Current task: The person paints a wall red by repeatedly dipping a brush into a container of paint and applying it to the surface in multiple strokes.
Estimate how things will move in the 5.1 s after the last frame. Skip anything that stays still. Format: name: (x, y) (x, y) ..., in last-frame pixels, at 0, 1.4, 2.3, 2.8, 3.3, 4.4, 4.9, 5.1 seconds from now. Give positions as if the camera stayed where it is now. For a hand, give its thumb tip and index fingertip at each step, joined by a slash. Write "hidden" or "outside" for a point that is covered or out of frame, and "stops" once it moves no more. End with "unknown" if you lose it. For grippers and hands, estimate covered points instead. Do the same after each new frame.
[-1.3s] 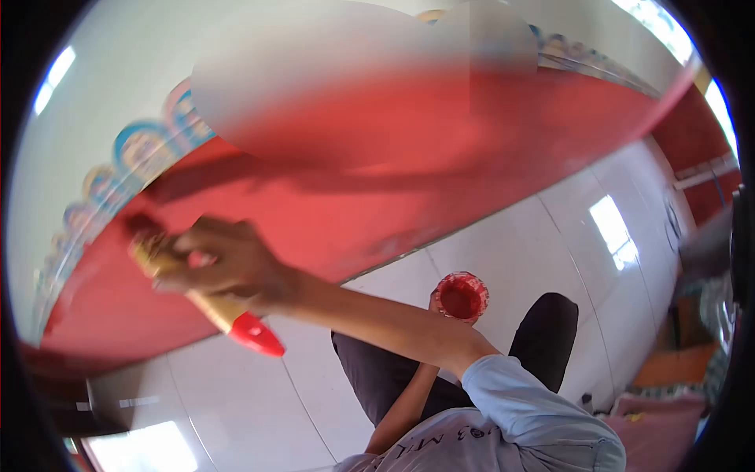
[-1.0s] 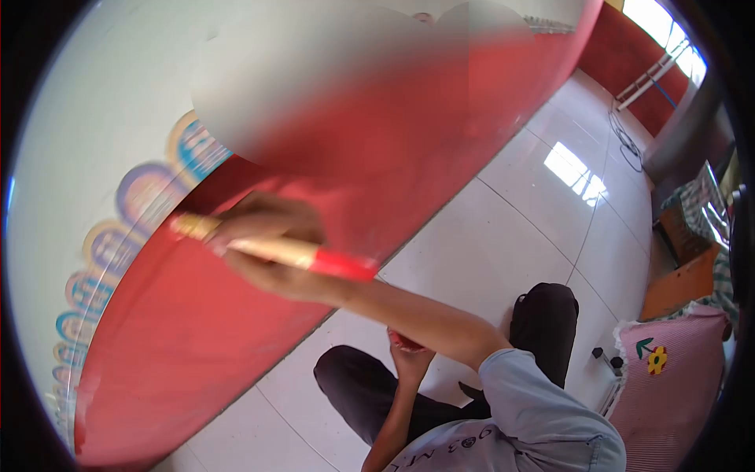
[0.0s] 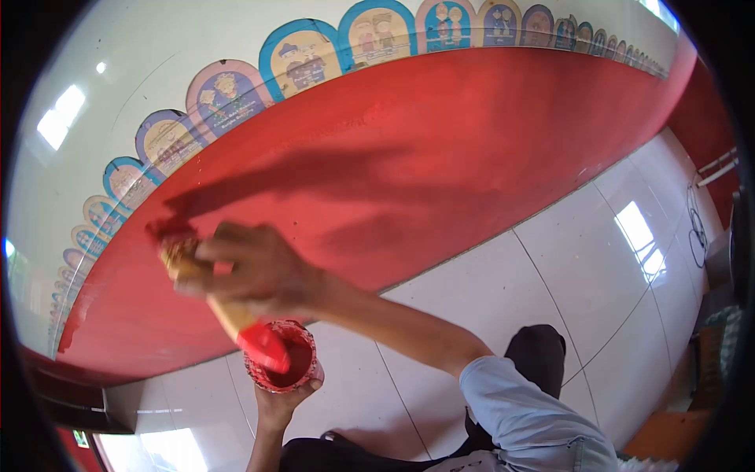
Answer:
wooden paintbrush with red-tipped handle: (212, 293) (501, 125) (595, 102) (584, 110) (563, 195) (553, 212) (508, 245) (509, 247)
plastic cup of red paint: (284, 358) (444, 430) (482, 244) (491, 240) (493, 242) (488, 251) (493, 265) (494, 264)
left hand: (326, 385)/(297, 346) (507, 429)/(402, 407) (519, 260)/(482, 234) (519, 258)/(469, 232) (520, 257)/(465, 230) (514, 259)/(476, 234) (517, 276)/(472, 243) (518, 275)/(478, 242)
right hand: (221, 262)/(203, 262) (489, 103)/(503, 87) (584, 91)/(587, 85) (566, 104)/(574, 93) (563, 204)/(572, 185) (543, 226)/(546, 210) (504, 258)/(501, 245) (506, 259)/(504, 248)

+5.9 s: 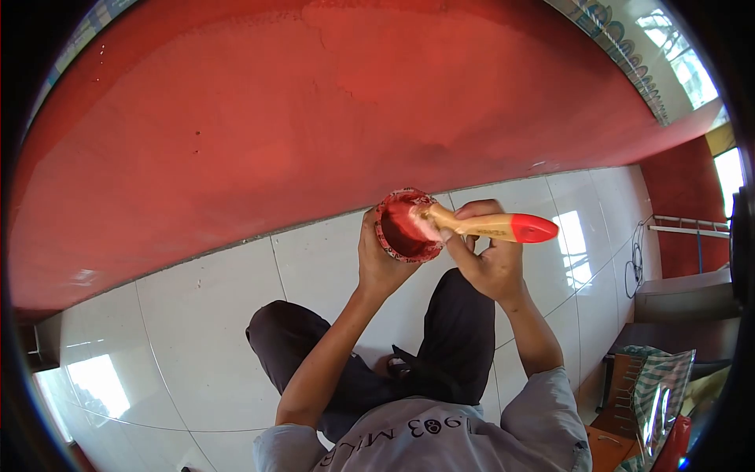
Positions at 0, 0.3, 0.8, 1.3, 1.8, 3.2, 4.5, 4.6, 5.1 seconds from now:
wooden paintbrush with red-tipped handle: (470, 224) (448, 231) (462, 233) (553, 228) (611, 163) (652, 133) (617, 119) (620, 122) (641, 129)
plastic cup of red paint: (408, 225) (406, 225) (427, 221) (493, 233) (549, 154) (577, 205) (535, 177) (532, 178) (523, 176)
left hand: (436, 246)/(391, 202) (434, 247)/(387, 199) (447, 246)/(415, 198) (507, 257)/(487, 207) (557, 179)/(543, 139) (583, 225)/(568, 191) (550, 197)/(536, 173) (546, 195)/(532, 172) (535, 196)/(519, 169)
right hand: (439, 241)/(445, 231) (434, 245)/(436, 229) (450, 241)/(452, 223) (544, 233)/(550, 218) (611, 168)/(606, 156) (649, 126)/(650, 122) (616, 110)/(626, 104) (617, 105)/(629, 101) (637, 117)/(644, 118)

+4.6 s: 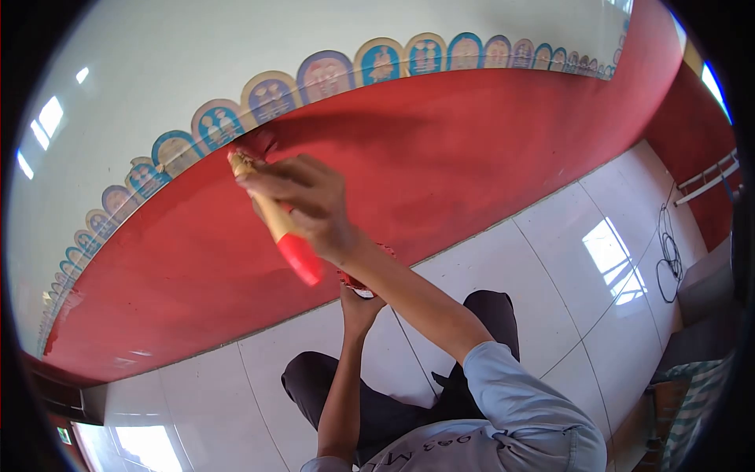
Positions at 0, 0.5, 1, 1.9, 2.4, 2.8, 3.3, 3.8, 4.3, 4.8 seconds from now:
wooden paintbrush with red-tipped handle: (271, 210) (480, 118) (291, 167) (261, 192) (386, 165) (291, 184) (300, 213) (551, 116) (430, 183) (552, 210)
plastic cup of red paint: (363, 274) (350, 276) (358, 276) (362, 285) (361, 279) (373, 269) (423, 261) (395, 292) (464, 340) (501, 271)
left hand: (391, 287)/(369, 264) (372, 293)/(346, 269) (381, 293)/(351, 264) (393, 300)/(366, 270) (382, 299)/(352, 269) (398, 289)/(377, 259) (440, 281)/(417, 252) (427, 301)/(394, 280) (500, 331)/(448, 324) (526, 267)/(492, 259)
right hand: (271, 183)/(261, 170) (461, 104)/(474, 95) (271, 163)/(267, 146) (240, 194)/(232, 181) (373, 151)/(378, 136) (277, 190)/(277, 175) (307, 215)/(308, 200) (533, 107)/(538, 99) (419, 178)/(425, 162) (554, 226)/(546, 217)

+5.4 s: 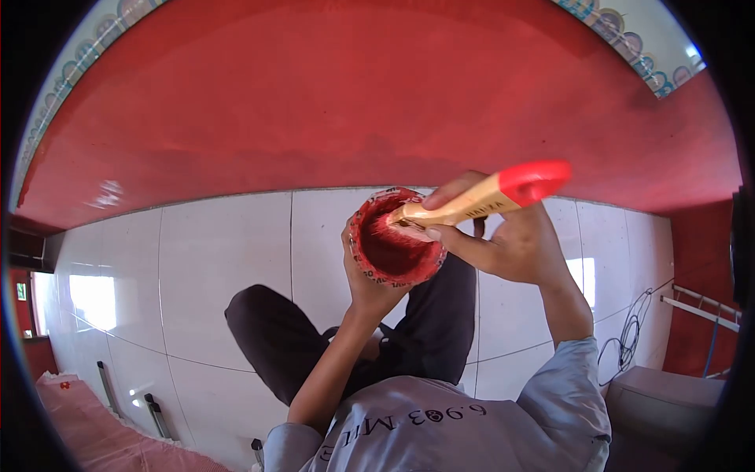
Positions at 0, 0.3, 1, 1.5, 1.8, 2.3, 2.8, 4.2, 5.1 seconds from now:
wooden paintbrush with red-tipped handle: (454, 209) (391, 244) (469, 195) (545, 202) (647, 180) (583, 91) (651, 127) (653, 161) (577, 107)
plastic cup of red paint: (396, 237) (379, 251) (405, 237) (484, 190) (568, 147) (440, 227) (386, 263) (357, 270) (348, 270)
left hand: (427, 258)/(381, 209) (407, 278)/(354, 222) (436, 259)/(386, 208) (505, 223)/(480, 167) (579, 186)/(568, 147) (465, 259)/(435, 203) (413, 287)/(381, 244) (384, 290)/(346, 247) (376, 291)/(337, 247)
right hand: (435, 232)/(430, 208) (384, 253)/(377, 240) (467, 197)/(469, 179) (555, 202)/(548, 198) (649, 183)/(646, 177) (585, 78)/(606, 67) (647, 118)/(657, 120) (654, 152)/(657, 150) (576, 96)/(598, 88)

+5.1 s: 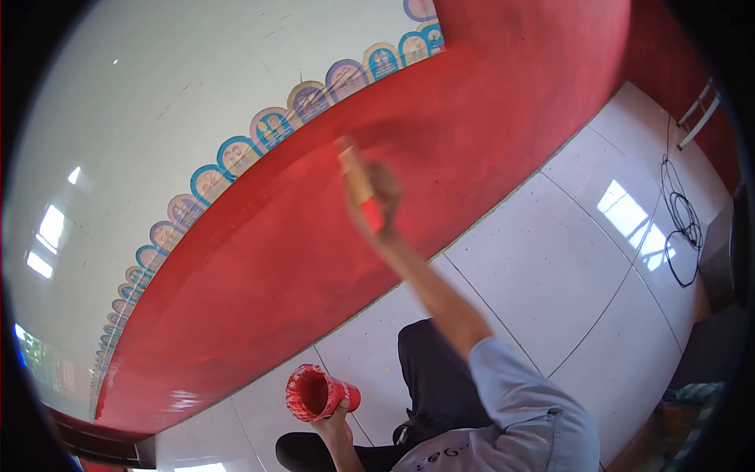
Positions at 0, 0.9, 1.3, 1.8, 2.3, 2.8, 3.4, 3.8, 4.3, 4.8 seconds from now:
wooden paintbrush with red-tipped handle: (357, 181) (230, 290) (434, 152) (219, 344) (347, 372) (302, 394) (297, 394) (319, 380) (369, 334) (353, 320)
plastic cup of red paint: (320, 394) (298, 411) (291, 413) (277, 445) (323, 449) outside (238, 471) (230, 412) (311, 372) (370, 395)
left hand: (345, 399)/(308, 383) (325, 415)/(290, 401) (319, 418)/(284, 401) (305, 445)/(270, 431) (344, 441)/(315, 440) (310, 470)/(278, 471) (257, 457)/(228, 449) (251, 414)/(220, 395) (329, 381)/(308, 367) (385, 401)/(364, 389)
right hand: (353, 170)/(353, 148) (230, 282)/(214, 274) (413, 147)/(423, 132) (219, 344)/(206, 337) (341, 378)/(340, 367) (299, 395)/(296, 389) (294, 394)/(292, 390) (320, 391)/(319, 384) (372, 332)/(357, 335) (355, 314)/(341, 319)

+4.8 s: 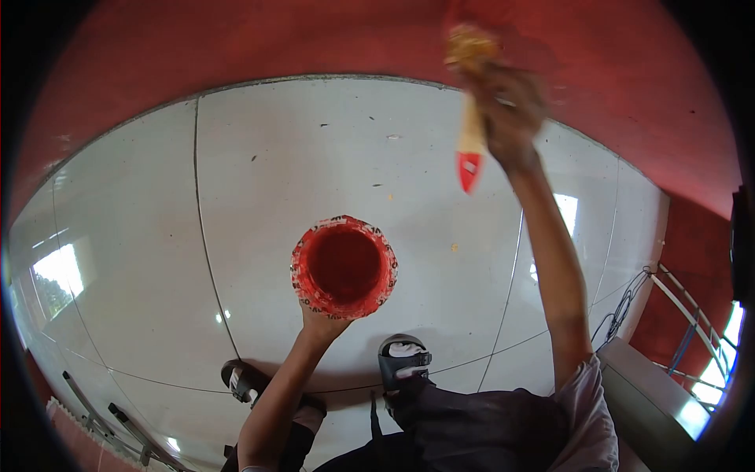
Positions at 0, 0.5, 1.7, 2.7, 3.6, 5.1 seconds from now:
wooden paintbrush with red-tipped handle: (472, 100) (498, 114) (414, 125) (553, 284) (592, 377) (563, 339)
plastic cup of red paint: (343, 268) hidden (359, 275) (404, 286) (491, 321) (470, 295)
right hand: (473, 90)/(460, 74) (490, 98)/(485, 82) (413, 119)/(397, 106) (538, 281)/(552, 260) (557, 377)/(576, 368) (538, 346)/(549, 334)

